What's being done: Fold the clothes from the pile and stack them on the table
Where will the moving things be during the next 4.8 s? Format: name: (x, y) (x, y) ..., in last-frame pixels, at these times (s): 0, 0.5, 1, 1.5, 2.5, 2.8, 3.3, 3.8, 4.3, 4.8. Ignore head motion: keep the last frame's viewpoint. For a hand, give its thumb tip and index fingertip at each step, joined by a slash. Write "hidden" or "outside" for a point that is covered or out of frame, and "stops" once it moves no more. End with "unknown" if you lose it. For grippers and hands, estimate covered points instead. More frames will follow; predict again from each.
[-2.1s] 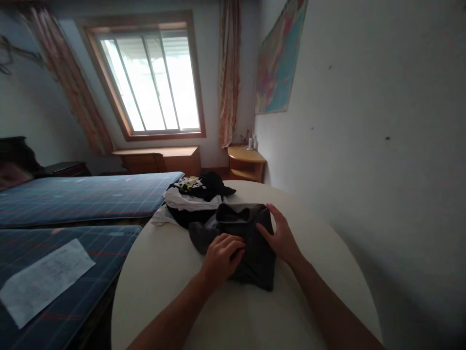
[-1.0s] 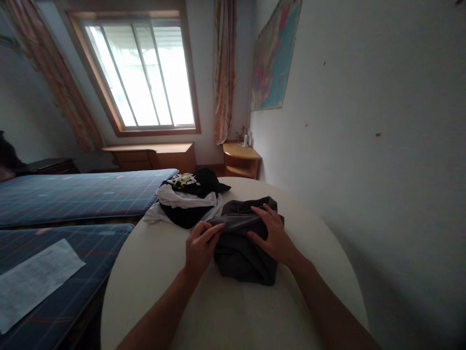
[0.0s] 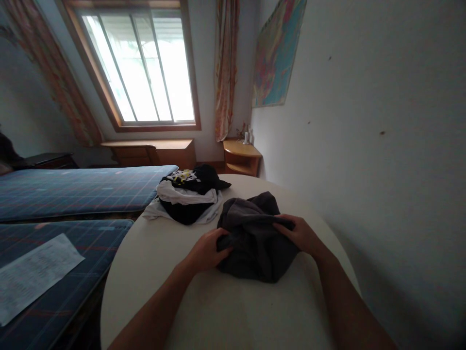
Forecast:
dark gray printed T-shirt: (256, 238) (250, 239) (252, 248) (253, 269) (251, 271) (253, 270) stops
left hand: (229, 249)/(231, 237) (212, 221)/(210, 214) (215, 225)/(216, 216) (217, 228)/(220, 221) (217, 231)/(220, 227) (218, 231)/(220, 218) (217, 225)/(216, 220) (215, 228)/(219, 227) (215, 228)/(215, 228) (219, 232)/(219, 227)
right hand: (274, 225)/(270, 222) (281, 242)/(284, 251) (256, 268)/(245, 256) (246, 242)/(244, 212) (257, 232)/(256, 213) (285, 213)/(285, 210) (266, 215)/(273, 205) (289, 205)/(287, 204) (292, 205)/(289, 204) (276, 211)/(279, 202)

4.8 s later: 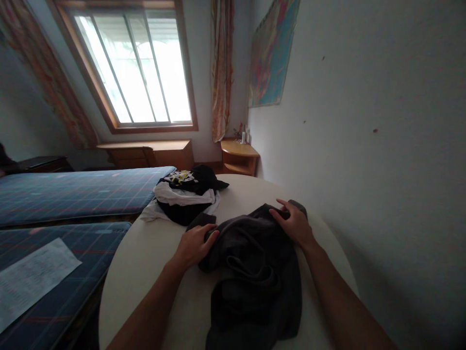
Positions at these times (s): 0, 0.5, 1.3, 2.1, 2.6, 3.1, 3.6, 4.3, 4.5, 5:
dark gray printed T-shirt: (253, 272) (253, 268) (253, 273) (254, 240) (256, 243) (245, 243) (245, 249) stops
left hand: (217, 232)/(217, 227) (196, 218)/(195, 219) (201, 230)/(198, 232) (212, 184)/(210, 172) (234, 228)/(240, 222) (184, 216)/(186, 223) (207, 270)/(213, 254) (183, 248)/(179, 265) (194, 266)/(188, 264) (206, 272)/(222, 264)
right hand: (273, 210)/(277, 201) (284, 205)/(284, 205) (272, 233)/(270, 231) (265, 195)/(267, 182) (274, 226)/(281, 198) (294, 212)/(287, 203) (286, 234)/(293, 233) (296, 246)/(302, 251) (297, 265)/(312, 277) (301, 253)/(301, 252)

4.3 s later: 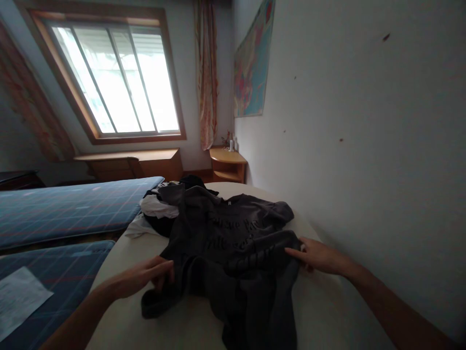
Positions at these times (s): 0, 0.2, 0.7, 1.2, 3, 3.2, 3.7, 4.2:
left hand: (172, 264)/(168, 282) (185, 282)/(178, 280) (198, 286)/(213, 275) (217, 307)/(222, 308) unknown
right hand: (284, 249)/(290, 253) (285, 268)/(300, 278) (289, 255)/(289, 254) (308, 251)/(307, 246) outside outside outside (236, 253)/(233, 252)

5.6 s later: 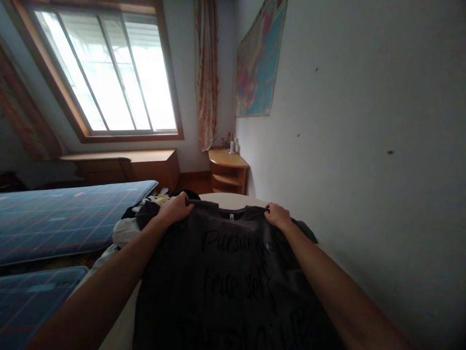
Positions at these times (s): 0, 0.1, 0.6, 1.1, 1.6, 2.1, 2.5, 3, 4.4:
dark gray printed T-shirt: (232, 287) (232, 287) (235, 295) (233, 290) (236, 295) (236, 295) (238, 298) (238, 300) (233, 306)
left hand: (192, 203)/(186, 201) (194, 207)/(188, 202) (185, 199)/(185, 199) (192, 209)/(193, 200) (208, 253)/(211, 234) (206, 266)/(211, 248) (204, 269)/(211, 249) (182, 274)/(189, 255) (184, 279)/(184, 268)
right hand: (268, 211)/(268, 208) (264, 214)/(265, 211) (276, 215)/(280, 219) (282, 208)/(281, 213) (289, 219)/(297, 215) (307, 234)/(306, 226) (323, 246)/(312, 226) (333, 239)/(335, 239) (286, 243)/(289, 235)

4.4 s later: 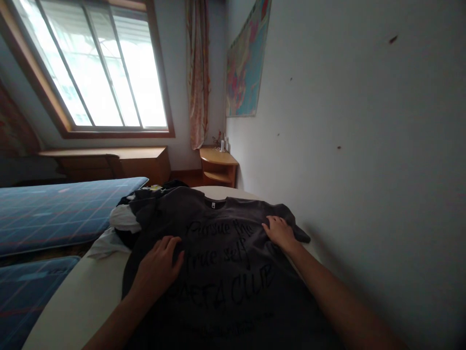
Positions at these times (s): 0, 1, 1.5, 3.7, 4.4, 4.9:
dark gray printed T-shirt: (218, 270) (217, 272) (211, 274) (222, 282) (220, 266) (220, 264)
left hand: (178, 248)/(178, 241) (147, 238)/(147, 237) (151, 243)/(150, 237) (213, 257)/(216, 254) outside (276, 340)/(286, 327)
right hand: (265, 223)/(268, 218) (280, 221)/(278, 220) (227, 262)/(228, 263) unknown

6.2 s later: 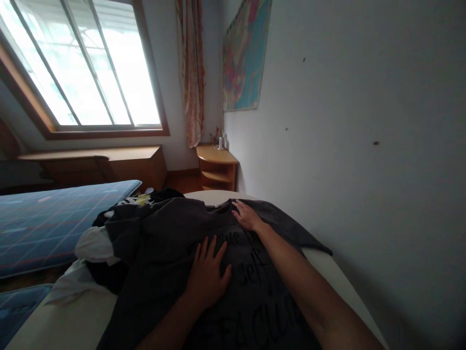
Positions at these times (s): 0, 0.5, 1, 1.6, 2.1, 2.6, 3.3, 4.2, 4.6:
dark gray printed T-shirt: (217, 282) (224, 293) (225, 290) (225, 289) (223, 287) (223, 289) (225, 288) (226, 291) (226, 293)
left hand: (227, 265)/(226, 242) (228, 266)/(226, 245) (227, 242)/(218, 229) (227, 245)/(226, 229) (227, 246)/(226, 229) (227, 246)/(226, 230) (227, 247)/(226, 232) stops
right hand: (234, 212)/(234, 203) (287, 225)/(287, 222) (296, 226)/(294, 226) (274, 227)/(271, 226) (279, 228)/(283, 226) (287, 224)/(294, 213) (287, 227)/(293, 222) (300, 225)/(300, 220) (287, 220)/(288, 211)

